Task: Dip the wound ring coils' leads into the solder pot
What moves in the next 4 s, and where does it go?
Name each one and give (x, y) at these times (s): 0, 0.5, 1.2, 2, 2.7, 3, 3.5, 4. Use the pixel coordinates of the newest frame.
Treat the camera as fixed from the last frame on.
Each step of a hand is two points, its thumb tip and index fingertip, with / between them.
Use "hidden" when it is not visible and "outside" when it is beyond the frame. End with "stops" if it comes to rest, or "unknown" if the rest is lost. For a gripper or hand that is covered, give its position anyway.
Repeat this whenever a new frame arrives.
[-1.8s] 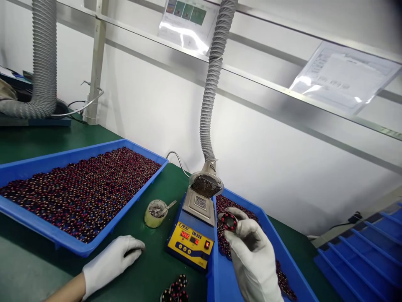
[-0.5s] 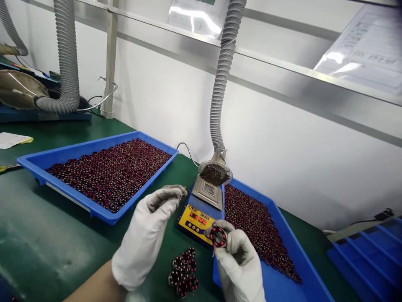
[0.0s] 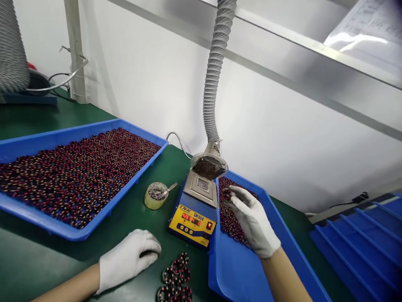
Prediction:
wound ring coil: (227, 195) (214, 182) (242, 210) (226, 226) hidden hidden hidden hidden
left hand: (156, 255)/(160, 259) (157, 254)/(161, 257) (156, 247)/(159, 251) (152, 247)/(155, 246) (152, 250)/(154, 245) (153, 251)/(154, 247) stops
right hand: (232, 197)/(230, 188) (209, 180)/(210, 179) (247, 211)/(245, 200) (218, 232)/(219, 231) (221, 258)/(225, 234) (227, 255)/(228, 243) (250, 264)/(252, 253) (266, 274)/(266, 266)

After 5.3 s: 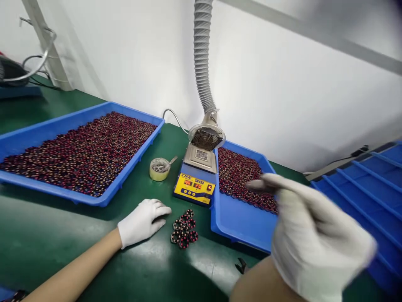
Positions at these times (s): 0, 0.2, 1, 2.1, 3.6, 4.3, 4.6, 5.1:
wound ring coil: hidden hidden (216, 169) (209, 170) (205, 169) (204, 171) (204, 172) (200, 170)
left hand: (164, 218)/(171, 212) (168, 225)/(180, 223) (221, 177)/(220, 145) (210, 168)/(220, 157) (213, 171)/(219, 162) (188, 155)/(192, 149) (196, 164)/(206, 164) (198, 148)/(202, 150)

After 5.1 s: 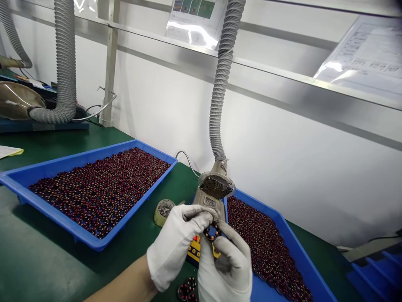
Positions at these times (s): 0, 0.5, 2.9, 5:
wound ring coil: (212, 232) (213, 229) (233, 198) (233, 190)
left hand: (212, 211)/(215, 212) (207, 209)/(204, 199) unknown
right hand: (205, 235)/(214, 243) (208, 235)/(216, 241) (233, 196)/(232, 194) (229, 190)/(228, 183)

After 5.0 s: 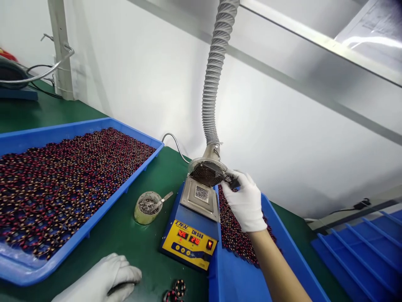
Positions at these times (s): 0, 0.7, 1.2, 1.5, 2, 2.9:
wound ring coil: (231, 180) (216, 198) (206, 197) (219, 188) (238, 186) outside
left hand: (132, 290)/(140, 282) (133, 285)/(141, 280) (135, 287)/(140, 280) (135, 288)/(140, 280) (133, 278)/(140, 275) outside/(226, 292)
right hand: (226, 181)/(225, 172) (216, 200)/(207, 194) (209, 199)/(199, 196) (217, 189)/(210, 182) (231, 186)/(232, 179) outside

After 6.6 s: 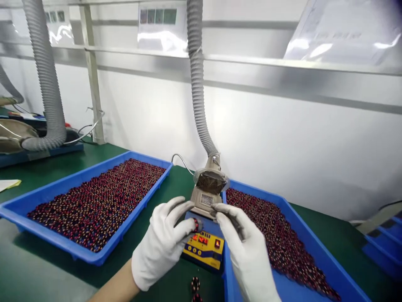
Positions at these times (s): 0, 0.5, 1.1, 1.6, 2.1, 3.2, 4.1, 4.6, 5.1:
wound ring coil: (195, 225) (210, 217) (207, 230) (204, 224) (203, 222) (203, 228) (195, 226) (205, 225) (201, 225)
left hand: (186, 231)/(193, 230) (207, 229)/(200, 193) (201, 223)/(207, 219) (198, 223)/(207, 211) (182, 207)/(186, 205) (189, 223)/(194, 219) (193, 208)/(196, 205) (185, 205)/(181, 199) (180, 198)/(178, 190)
right hand: (218, 217)/(214, 211) (218, 217)/(213, 206) (218, 220)/(218, 221) (206, 219)/(203, 209) (203, 219)/(202, 211) (203, 222)/(201, 219) (188, 229)/(188, 238) (195, 228)/(197, 237) (190, 229)/(193, 241)

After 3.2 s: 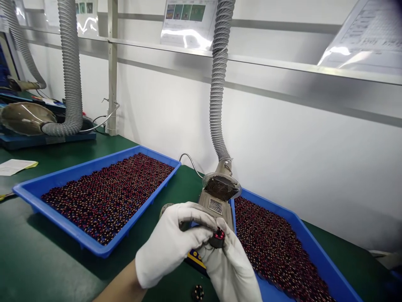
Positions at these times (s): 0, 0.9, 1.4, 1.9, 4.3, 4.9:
wound ring coil: (217, 238) (208, 235) (216, 234) (211, 232) (220, 197) (220, 198)
left hand: (209, 233)/(217, 231) (214, 217)/(217, 214) (206, 212)/(202, 205) (201, 205)/(198, 194) unknown
right hand: (223, 234)/(218, 229) (205, 238)/(207, 250) (211, 238)/(216, 249) (206, 238)/(211, 253) (213, 194)/(216, 195) (212, 194)/(215, 196)

